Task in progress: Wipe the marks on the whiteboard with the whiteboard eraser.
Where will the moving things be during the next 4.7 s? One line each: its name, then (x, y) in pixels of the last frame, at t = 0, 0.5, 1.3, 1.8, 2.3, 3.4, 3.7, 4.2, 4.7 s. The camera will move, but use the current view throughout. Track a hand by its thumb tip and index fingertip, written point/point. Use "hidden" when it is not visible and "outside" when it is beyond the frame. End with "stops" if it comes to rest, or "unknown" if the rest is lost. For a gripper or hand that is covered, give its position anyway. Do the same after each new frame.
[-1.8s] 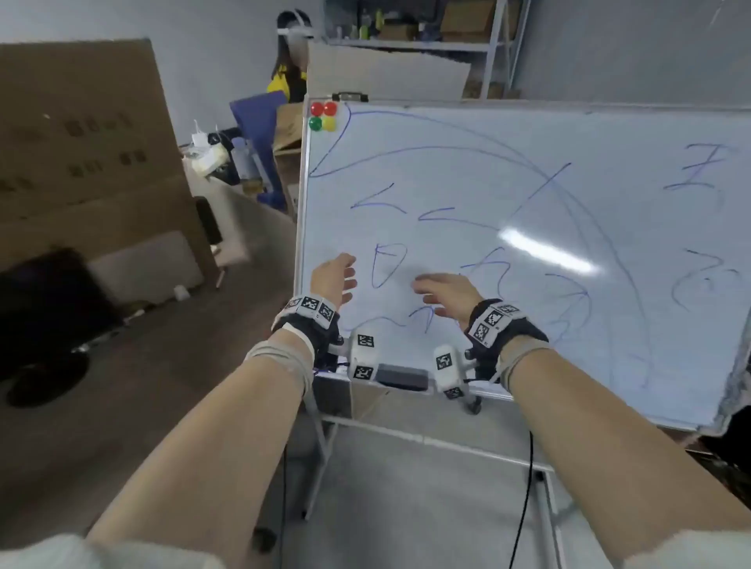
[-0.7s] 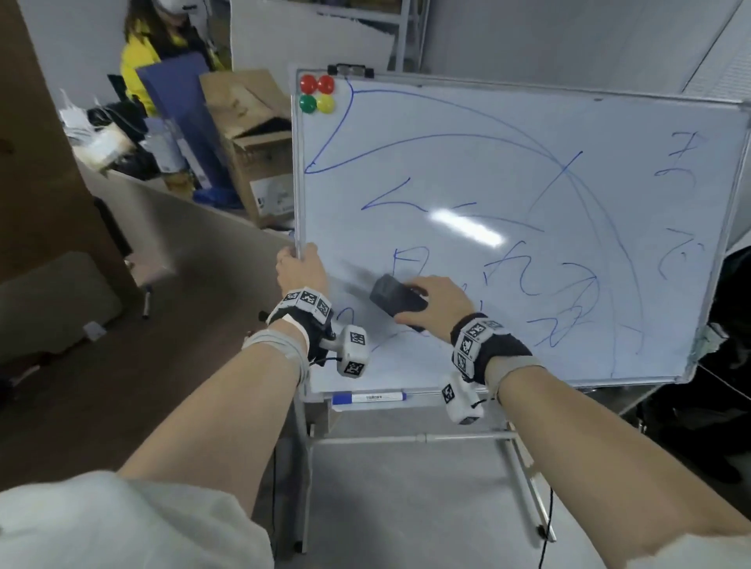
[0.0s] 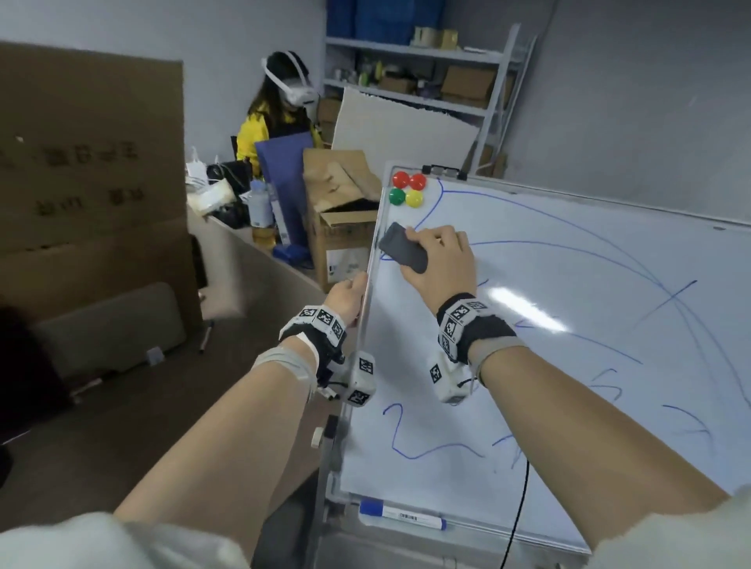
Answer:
dark gray whiteboard eraser: (405, 249) (409, 259) (472, 190) (486, 182) (469, 181) (447, 223) (432, 230) (433, 223) (480, 209)
left hand: (364, 271)/(369, 292) (365, 274)/(366, 289) (378, 224)/(381, 245) (384, 220)/(389, 244) (380, 220)/(386, 243) (377, 222)/(379, 239) stops
right hand: (404, 270)/(410, 239) (409, 280)/(416, 248) (457, 213)/(472, 182) (475, 208)/(488, 176) (459, 207)/(473, 178) (440, 247)/(447, 219) (426, 253)/(436, 226) (427, 248)/(434, 220) (465, 233)/(475, 205)

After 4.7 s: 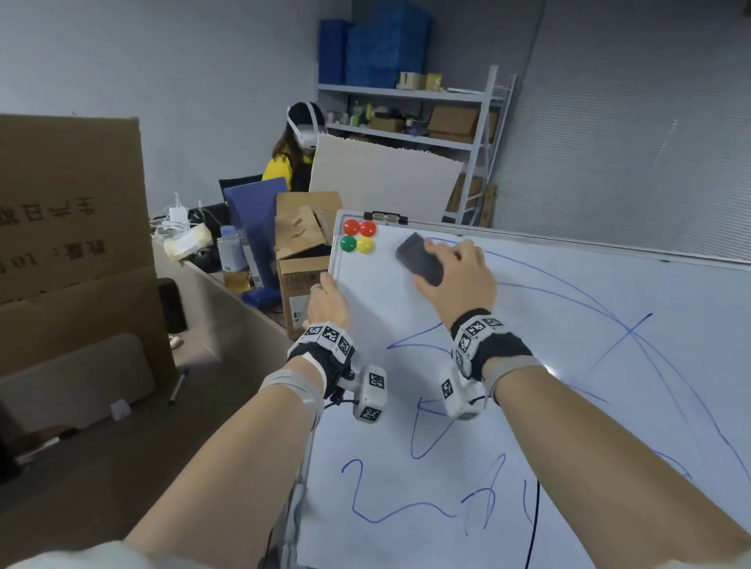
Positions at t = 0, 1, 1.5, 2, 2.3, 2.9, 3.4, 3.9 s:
dark gray whiteboard eraser: (421, 260) (409, 334) (343, 474) (386, 448) (372, 543) (417, 442) (449, 403) (468, 454)
left hand: (323, 274)/(330, 288) (310, 349)/(326, 364) (284, 426)/(298, 453) (303, 442)/(307, 465) (305, 446)/(307, 485) (303, 417)/(310, 425) (307, 421)/(313, 427) (309, 423)/(308, 426)
right hand: (418, 281)/(427, 251) (410, 353)/(419, 318) (354, 497)/(344, 459) (396, 475)/(395, 435) outside/(370, 531) (426, 463)/(426, 428) (450, 424)/(457, 390) (478, 479)/(477, 444)

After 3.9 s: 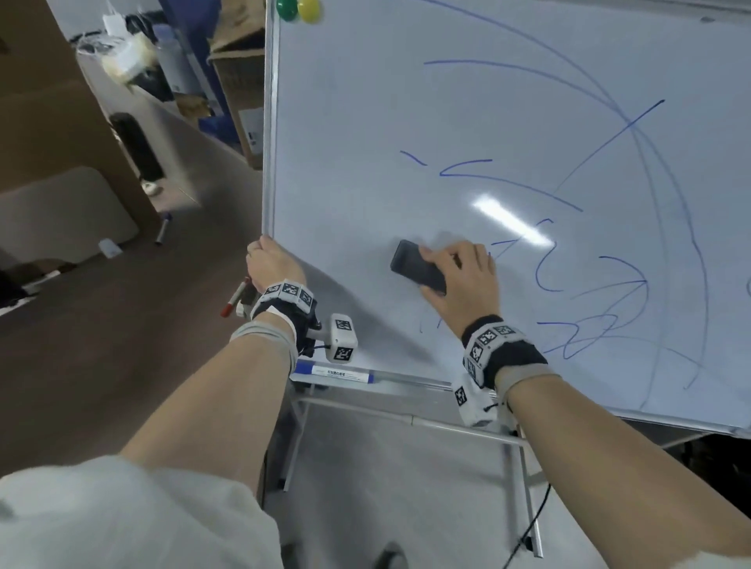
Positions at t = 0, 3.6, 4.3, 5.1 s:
dark gray whiteboard eraser: (420, 266) (443, 316) (562, 249) (590, 299)
right hand: (428, 288)/(430, 256) (450, 335)/(449, 307) (558, 273)/(583, 242) (591, 323)/(605, 296)

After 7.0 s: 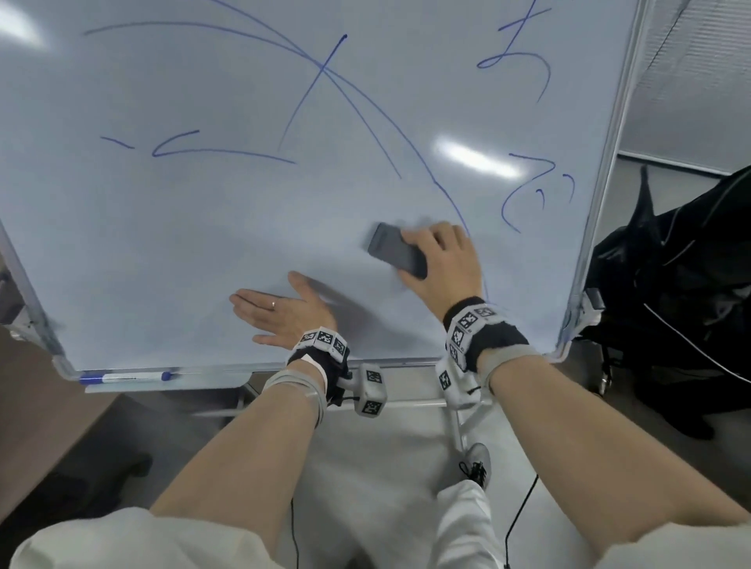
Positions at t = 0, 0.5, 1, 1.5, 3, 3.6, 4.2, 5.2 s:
dark gray whiteboard eraser: (398, 251) (461, 267) (457, 327) (499, 325) (444, 291) (543, 333) (543, 205) (460, 166)
left hand: (287, 274)/(242, 295) (319, 283)/(270, 300) (345, 290)/(292, 307) (344, 294)/(292, 306) (355, 278)/(289, 278) (361, 280)/(297, 283) (377, 205)/(312, 197) (367, 201)/(309, 193)
right hand: (402, 271)/(408, 240) (455, 288)/(479, 264) (460, 349)/(476, 324) (504, 350)/(521, 325) (422, 302)/(461, 303) (519, 329)/(551, 348) (532, 220)/(567, 199) (452, 184)/(481, 144)

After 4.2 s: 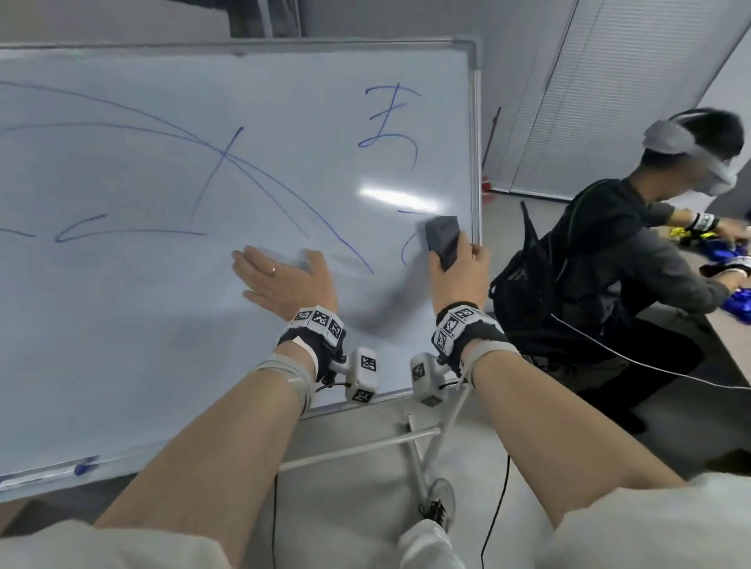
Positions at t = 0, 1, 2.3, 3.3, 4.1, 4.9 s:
dark gray whiteboard eraser: (444, 242) (373, 216) (323, 226) (420, 145) (415, 96) (289, 150)
left hand: (307, 253)/(248, 252) (298, 251)/(245, 248) (188, 267)/(106, 301) (255, 208)/(170, 257) (246, 188)/(176, 251) (183, 221)/(119, 277)
right hand: (437, 254)/(461, 235) (368, 231)/(387, 199) (314, 241)/(340, 214) (404, 155)/(432, 141) (409, 114)/(436, 85) (289, 174)/(293, 131)

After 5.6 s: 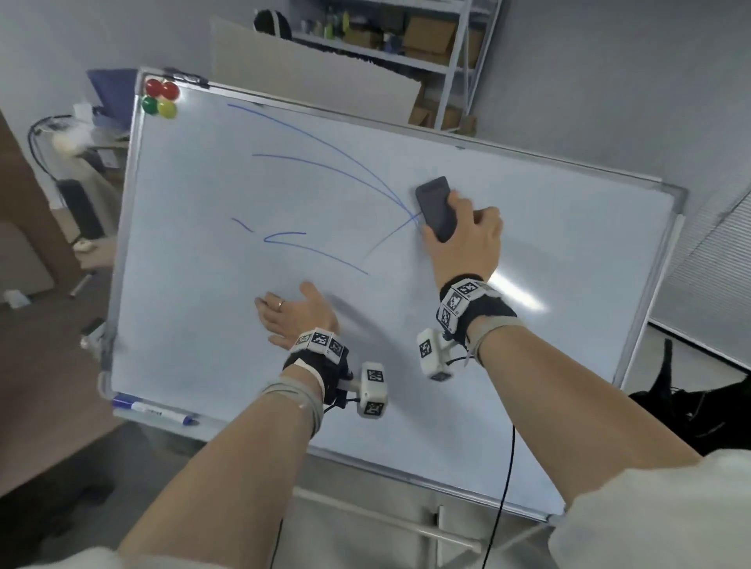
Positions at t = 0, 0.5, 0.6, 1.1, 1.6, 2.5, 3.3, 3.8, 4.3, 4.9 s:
dark gray whiteboard eraser: (438, 209) (347, 269) (400, 221) (323, 242) (397, 187) (280, 201) (229, 225) (403, 165) (233, 160) (233, 109)
left hand: (301, 283)/(265, 296) (267, 290)/(237, 294) (269, 281)/(238, 286) (249, 279)/(223, 286) (233, 268)/(206, 272) (197, 238)/(163, 238) (159, 223)/(152, 229) (232, 194)/(194, 191) (177, 183)/(154, 183) (182, 182)/(148, 173)
right hand: (427, 231)/(450, 202) (351, 291)/(357, 256) (394, 242)/(414, 210) (325, 264)/(333, 231) (387, 208)/(411, 178) (283, 221)/(288, 185) (244, 238)/(228, 203) (387, 181)/(422, 162) (236, 180)/(241, 142) (241, 129)/(243, 88)

